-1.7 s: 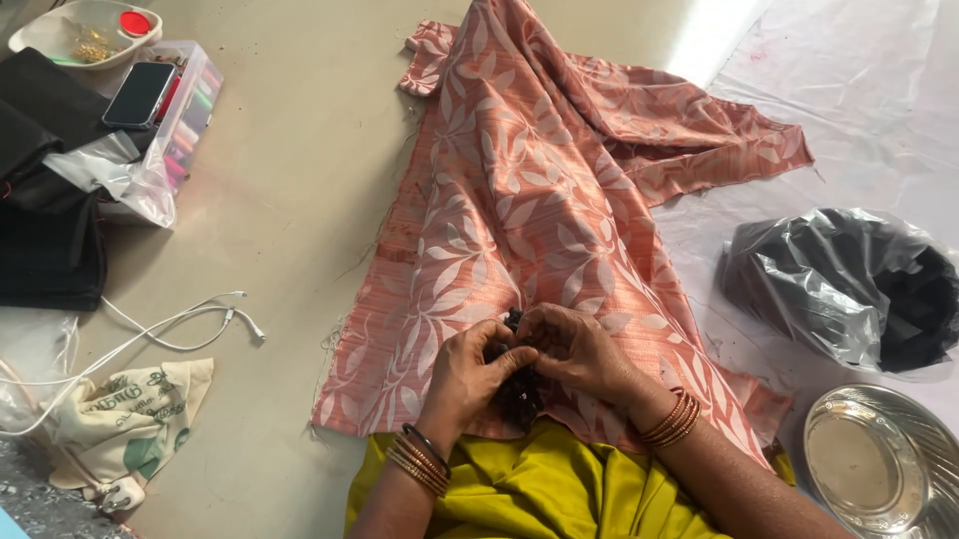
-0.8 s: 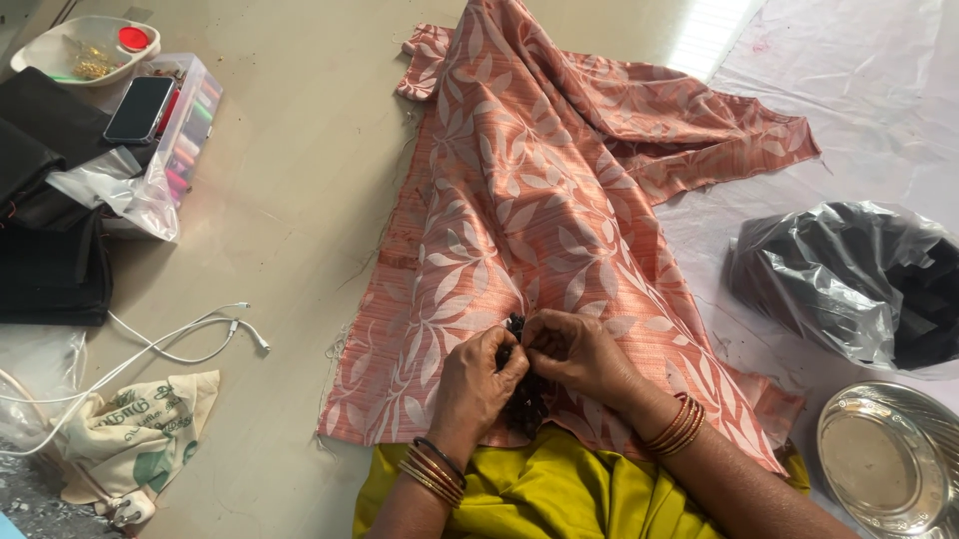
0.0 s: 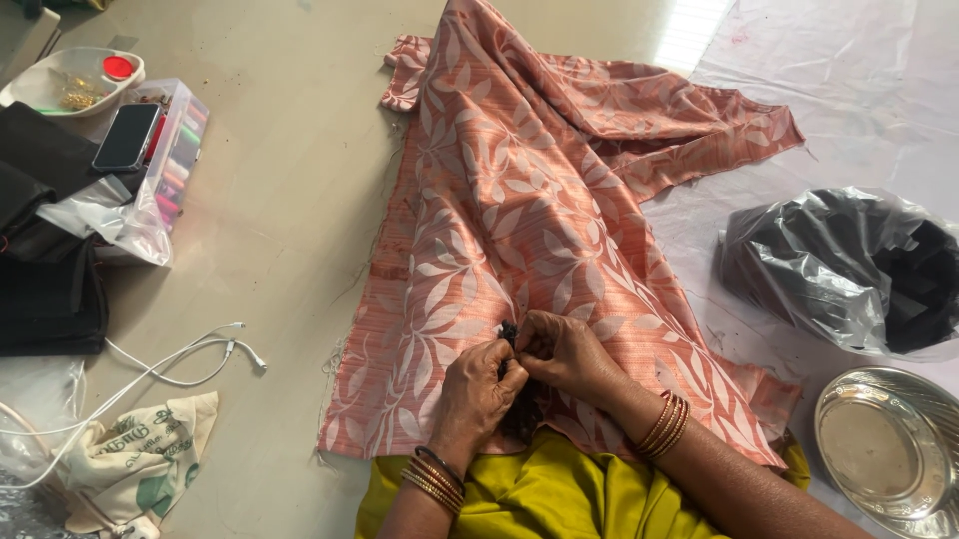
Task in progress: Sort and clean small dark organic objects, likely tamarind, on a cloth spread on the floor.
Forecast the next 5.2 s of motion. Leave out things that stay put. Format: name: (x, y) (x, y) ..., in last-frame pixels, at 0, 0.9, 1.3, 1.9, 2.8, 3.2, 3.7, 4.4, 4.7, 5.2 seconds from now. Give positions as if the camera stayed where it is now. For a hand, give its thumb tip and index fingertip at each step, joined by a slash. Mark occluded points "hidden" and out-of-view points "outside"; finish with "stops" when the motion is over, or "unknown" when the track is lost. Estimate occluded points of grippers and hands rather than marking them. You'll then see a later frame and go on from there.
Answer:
left hand: (521, 366)/(506, 369) (506, 342)/(496, 339) (505, 341)/(491, 341) (506, 344)/(492, 344) (501, 345)/(495, 340) (507, 347)/(498, 345) (508, 346)/(497, 344) (490, 369)/(499, 320) (498, 366)/(494, 316) (502, 357)/(505, 348)
right hand: (520, 361)/(522, 354) (526, 355)/(508, 353) (517, 353)/(502, 365) (514, 356)/(498, 362) (516, 363)/(496, 373) (515, 360)/(509, 378) (516, 356)/(510, 371) (507, 355)/(495, 355) (509, 358)/(508, 359) (510, 372)/(502, 387)

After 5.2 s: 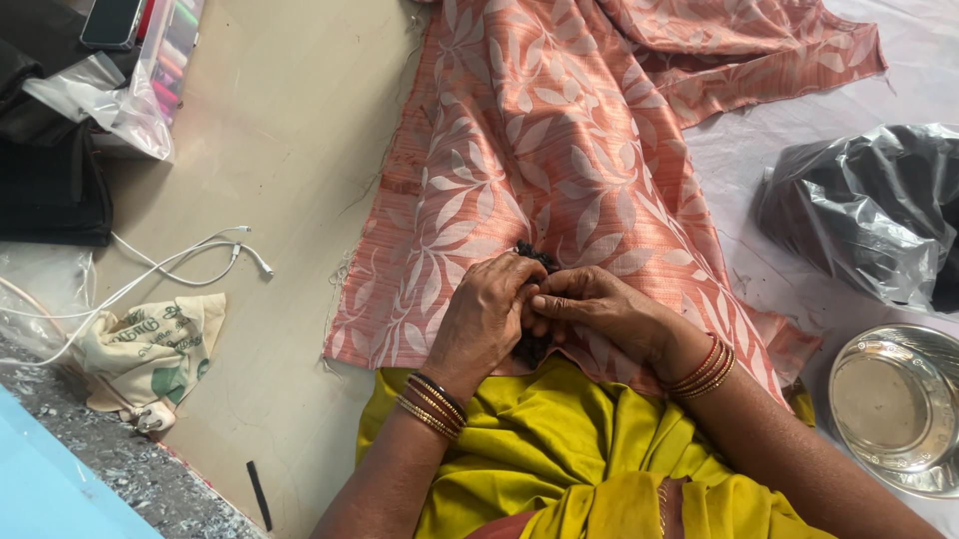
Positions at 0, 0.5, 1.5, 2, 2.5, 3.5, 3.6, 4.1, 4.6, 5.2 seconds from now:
round steel bowl: (905, 409) (905, 409) (905, 409) (905, 409) (905, 409) (888, 385) (865, 374) (801, 324) (760, 292) (767, 288)
small handful of dark tamarind pieces: hidden hidden hidden (606, 299) (851, 358) (836, 404) (819, 395) (762, 351) (727, 325) (731, 319)
left hand: (533, 287)/(537, 277) (532, 294)/(538, 281) (539, 282)/(530, 274) (525, 287)/(521, 253) stops
right hand: (539, 303)/(529, 318) (543, 307)/(527, 314) (542, 289)/(534, 304) (637, 249)/(575, 276) (937, 327)/(852, 315) (918, 437)/(918, 440) (905, 430)/(907, 428) (846, 370)/(847, 366) (808, 342)/(807, 330) (813, 332)/(804, 329)

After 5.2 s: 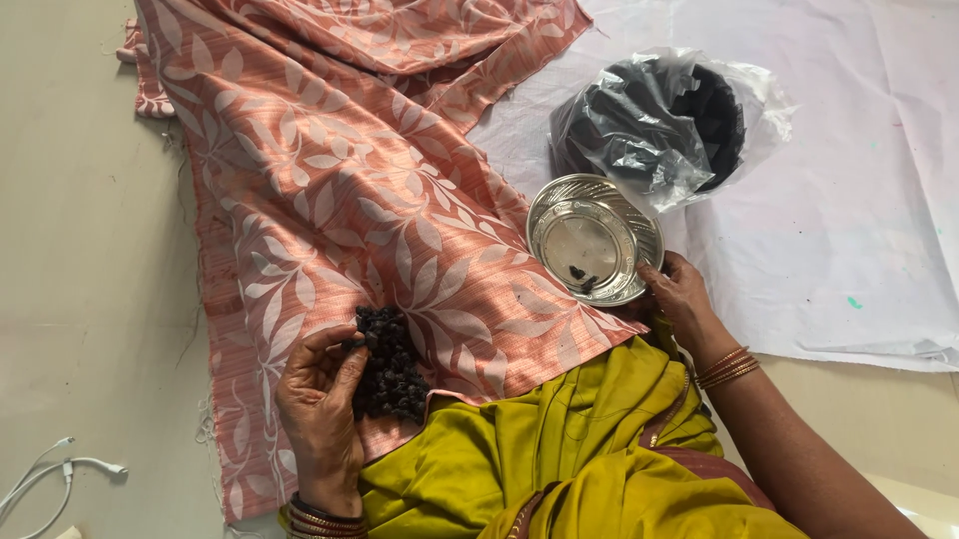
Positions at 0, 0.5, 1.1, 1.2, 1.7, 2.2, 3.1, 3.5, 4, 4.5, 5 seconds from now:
right hand: (641, 263)/(638, 260) (648, 255)/(637, 265) (647, 257)/(635, 265) (647, 256)/(636, 266) (647, 256)/(634, 266) (646, 258)/(635, 269) (677, 305)/(690, 286) (663, 342)/(672, 294) stops

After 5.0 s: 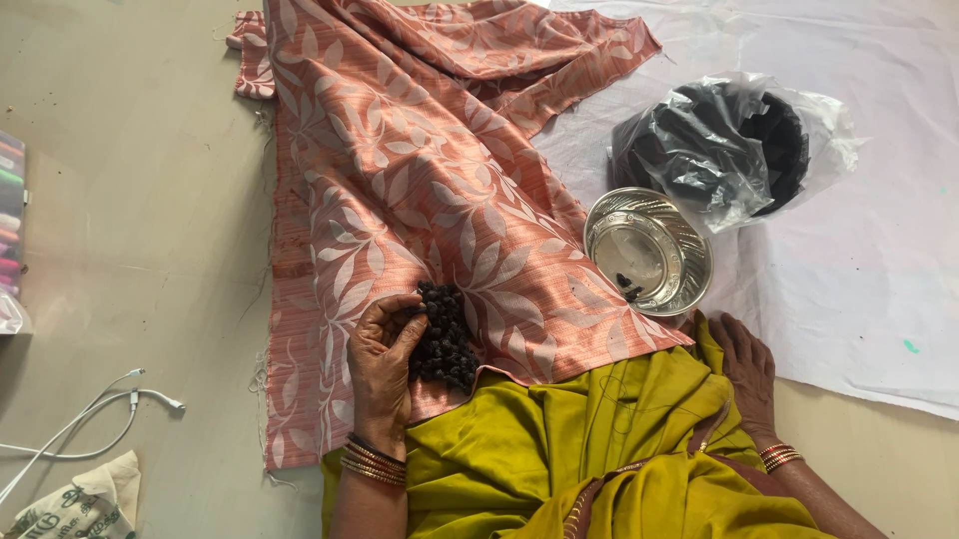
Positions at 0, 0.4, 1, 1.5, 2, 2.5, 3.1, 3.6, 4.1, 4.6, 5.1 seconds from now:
left hand: (424, 317)/(415, 299) (423, 319)/(414, 301) (424, 317)/(415, 298) (428, 319)/(419, 301) (440, 330)/(433, 312) (507, 362)/(506, 326) (505, 360)/(502, 328) (509, 366)/(498, 350) (508, 369)/(502, 353) (511, 362)/(507, 358) (517, 377)/(496, 365)
right hand: (699, 366)/(715, 318) (698, 368)/(714, 320) (700, 371)/(712, 326) (702, 373)/(712, 327) (727, 302)/(722, 305) (515, 367)/(505, 344) (522, 353)/(515, 347) (523, 361)/(515, 347) (520, 364)/(500, 343) (522, 354)/(509, 348) (518, 372)/(510, 358)

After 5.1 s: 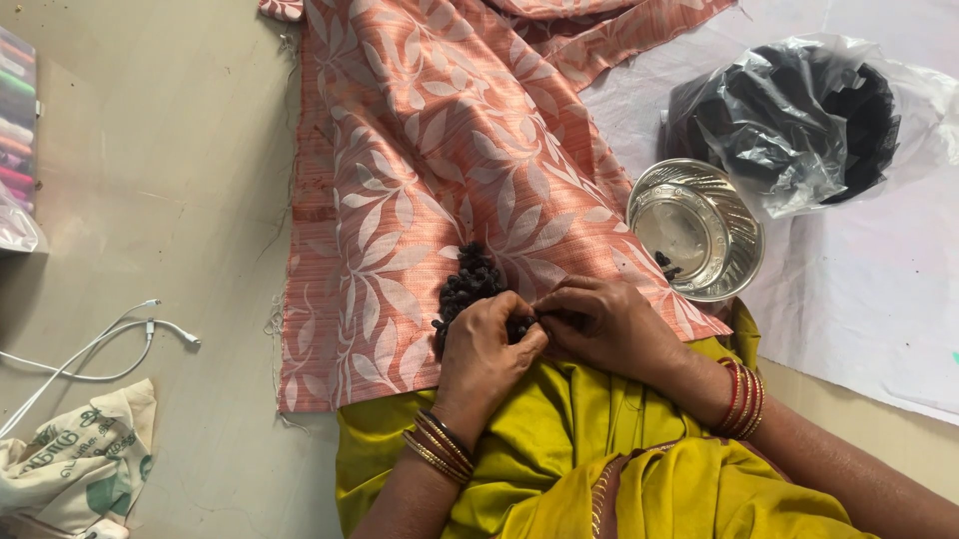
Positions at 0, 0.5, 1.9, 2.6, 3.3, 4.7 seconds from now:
left hand: (545, 332)/(523, 317) (537, 320)/(525, 304) (526, 312)/(520, 290) (529, 311)/(520, 301) (529, 303)/(519, 294) (533, 323)/(535, 294)
right hand: (547, 327)/(540, 311) (547, 325)/(544, 305) (546, 315)/(536, 315) (534, 327)/(519, 329) (547, 312)/(538, 328) (553, 323)/(541, 317)

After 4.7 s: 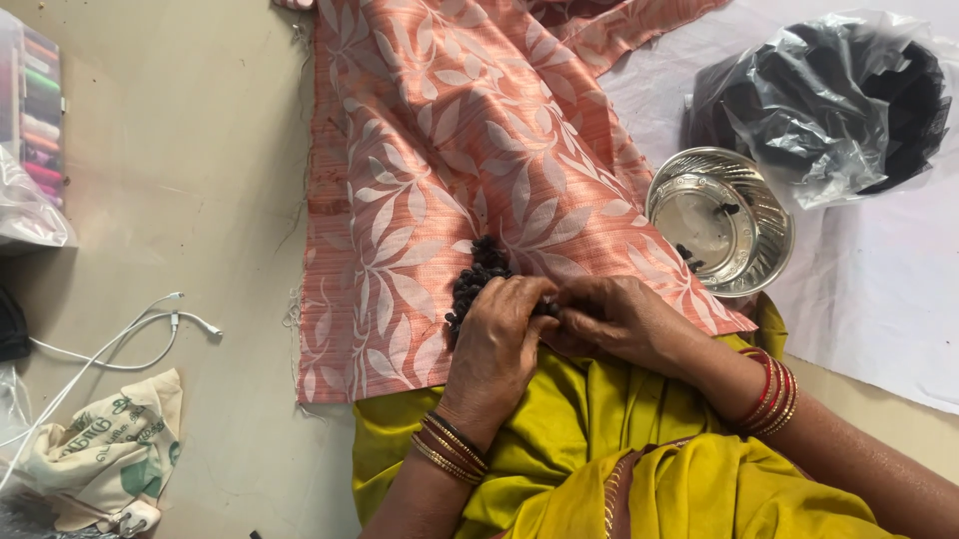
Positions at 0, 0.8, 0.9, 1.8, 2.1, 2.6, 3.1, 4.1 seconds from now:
dark tamarind piece: hidden hidden hidden hidden hidden hidden (712, 223) (719, 249)
left hand: (547, 318)/(549, 289) (530, 312)/(544, 296) (528, 311)/(534, 292) (525, 304)/(530, 279) (534, 302)/(539, 280) (532, 303)/(541, 282) (546, 296)/(545, 284) (550, 304)/(542, 293)
right hand: (568, 317)/(556, 310) (565, 309)/(549, 321) (556, 319)/(538, 332) (553, 312)/(529, 328) (562, 311)/(542, 326) (571, 304)/(568, 325) (713, 222)/(707, 219) (560, 318)/(550, 297)

